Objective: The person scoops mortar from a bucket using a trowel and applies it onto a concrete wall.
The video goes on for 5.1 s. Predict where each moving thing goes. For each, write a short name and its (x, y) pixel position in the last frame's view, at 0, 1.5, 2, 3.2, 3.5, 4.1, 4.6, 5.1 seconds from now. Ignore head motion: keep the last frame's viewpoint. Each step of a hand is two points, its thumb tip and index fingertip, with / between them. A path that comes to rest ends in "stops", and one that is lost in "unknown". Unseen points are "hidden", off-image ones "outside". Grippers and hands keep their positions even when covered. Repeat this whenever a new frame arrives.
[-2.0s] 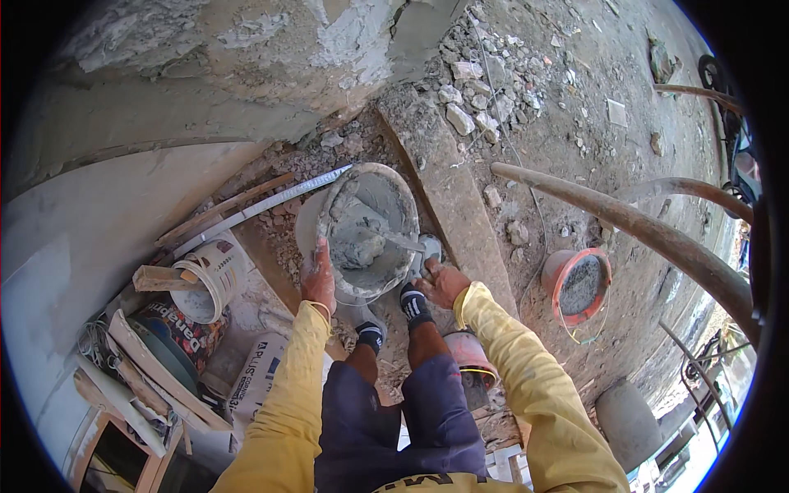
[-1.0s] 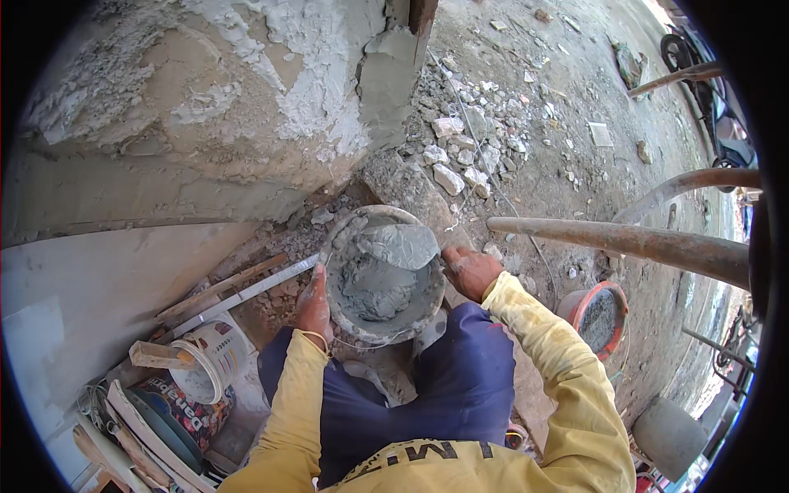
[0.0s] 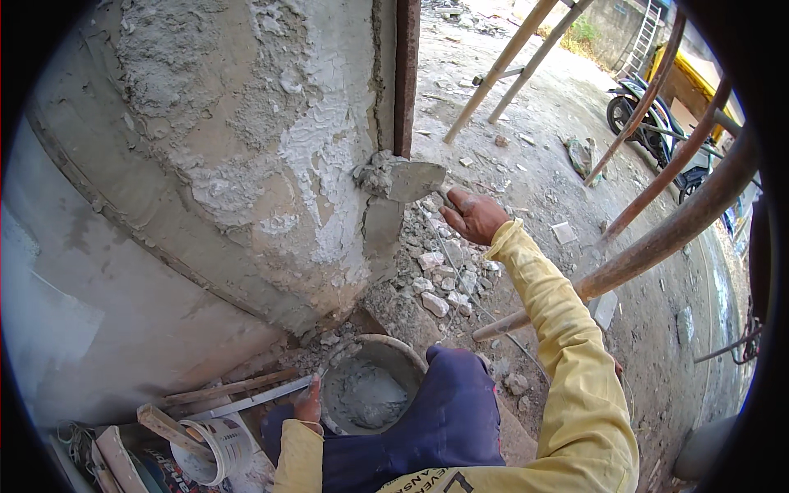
steel trowel with wooden handle: (417, 181) (465, 208) (453, 167) (425, 132) (406, 123) (441, 164) (410, 182) (429, 301)
left hand: (316, 376)/(315, 385) (316, 372)/(315, 380) (318, 371)/(316, 382) (319, 374)/(318, 381) (319, 377)/(315, 385) (317, 378)/(316, 385) (316, 380)/(317, 387) (325, 363)/(330, 366)
right hand: (444, 210)/(456, 205) (472, 245)/(483, 247) (471, 209)/(484, 211) (448, 144)/(453, 125) (442, 117)/(437, 102) (454, 217)/(466, 230) (438, 209)/(447, 227) (462, 332)/(467, 324)

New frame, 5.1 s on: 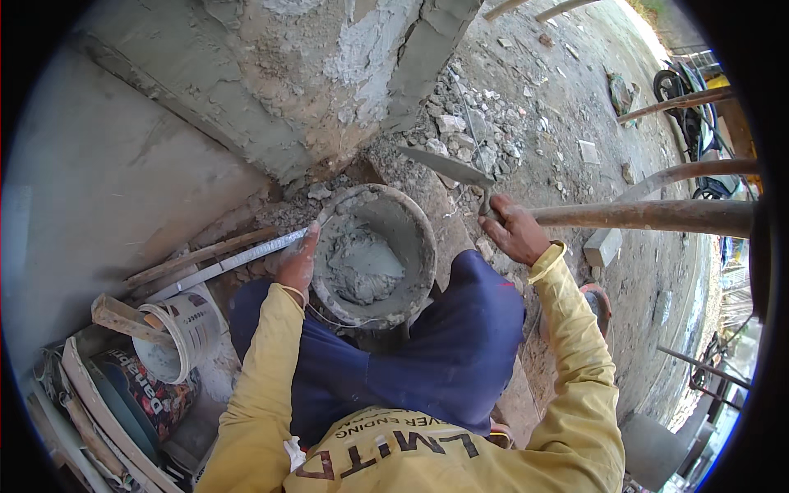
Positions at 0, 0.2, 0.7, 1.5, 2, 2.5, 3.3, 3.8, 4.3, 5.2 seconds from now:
steel trowel with wooden handle: (454, 170) (412, 258) (365, 255) (376, 226) (474, 137) outside outside (527, 29) outside hidden
grey mortar bucket: (372, 256) (374, 261) (371, 264) (368, 258) (360, 259) (360, 255) (359, 254) stops
left hand: (312, 228)/(317, 233) (326, 233)/(330, 235) (318, 236)/(324, 237) (314, 223)/(321, 230) (307, 231)/(304, 239) (313, 228)/(304, 239) (308, 228)/(306, 237) (313, 228)/(309, 240) (312, 227)/(305, 240) (311, 228)/(300, 243)
right hand: (487, 217)/(492, 209) (453, 283)/(463, 272) (394, 276)/(402, 266) (413, 243)/(414, 232) (503, 186)/(518, 171) (545, 5)/(541, 30) (542, 40)/(536, 58) (551, 75)/(554, 85) outside/(611, 12) outside

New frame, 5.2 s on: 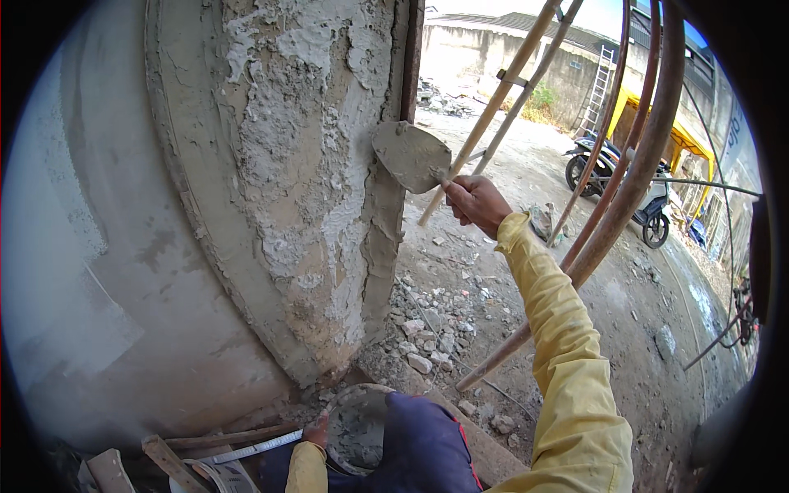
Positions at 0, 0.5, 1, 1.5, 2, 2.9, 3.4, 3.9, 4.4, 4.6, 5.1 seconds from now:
steel trowel with wooden handle: (414, 158) (462, 149) (402, 229) (417, 288) (448, 149) (439, 205) (431, 258) (439, 156) (402, 416) (401, 419) (356, 431)
right hand: (448, 183)/(451, 204) (473, 180)/(474, 201) (429, 244)/(435, 256) (441, 295)/(447, 292) (479, 167)/(488, 176) (443, 232)/(442, 251) (436, 282)/(436, 303) (448, 194)/(448, 216) (440, 426)/(441, 415) (431, 426)/(425, 418) (393, 428)/(380, 425)

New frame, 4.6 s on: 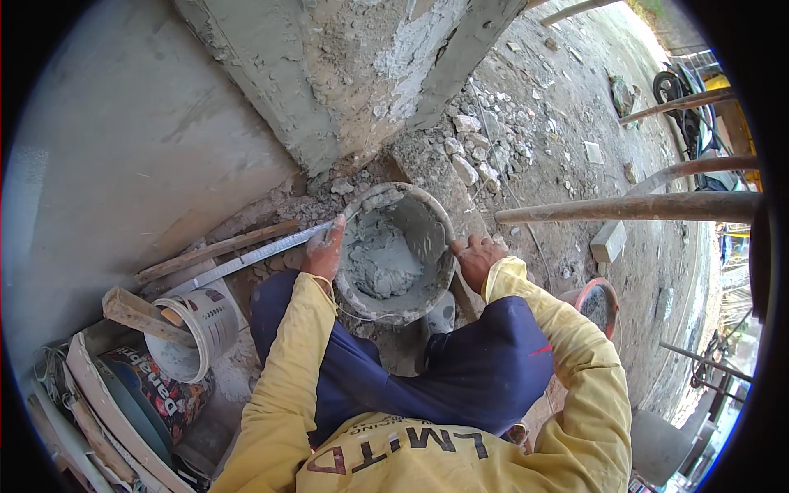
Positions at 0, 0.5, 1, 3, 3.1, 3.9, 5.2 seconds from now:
steel trowel with wooden handle: (432, 240) (372, 246) (384, 237) hidden hidden hidden hidden
grey mortar bucket: (393, 253) (394, 246) (394, 250) (381, 230) stops
left hand: (340, 218)/(340, 224) (339, 216)/(338, 222) (340, 218)/(338, 223) (336, 211)/(324, 225) stops
right hand: (465, 262)/(460, 247) (421, 252)/(405, 243) (420, 245)/(414, 234) unknown

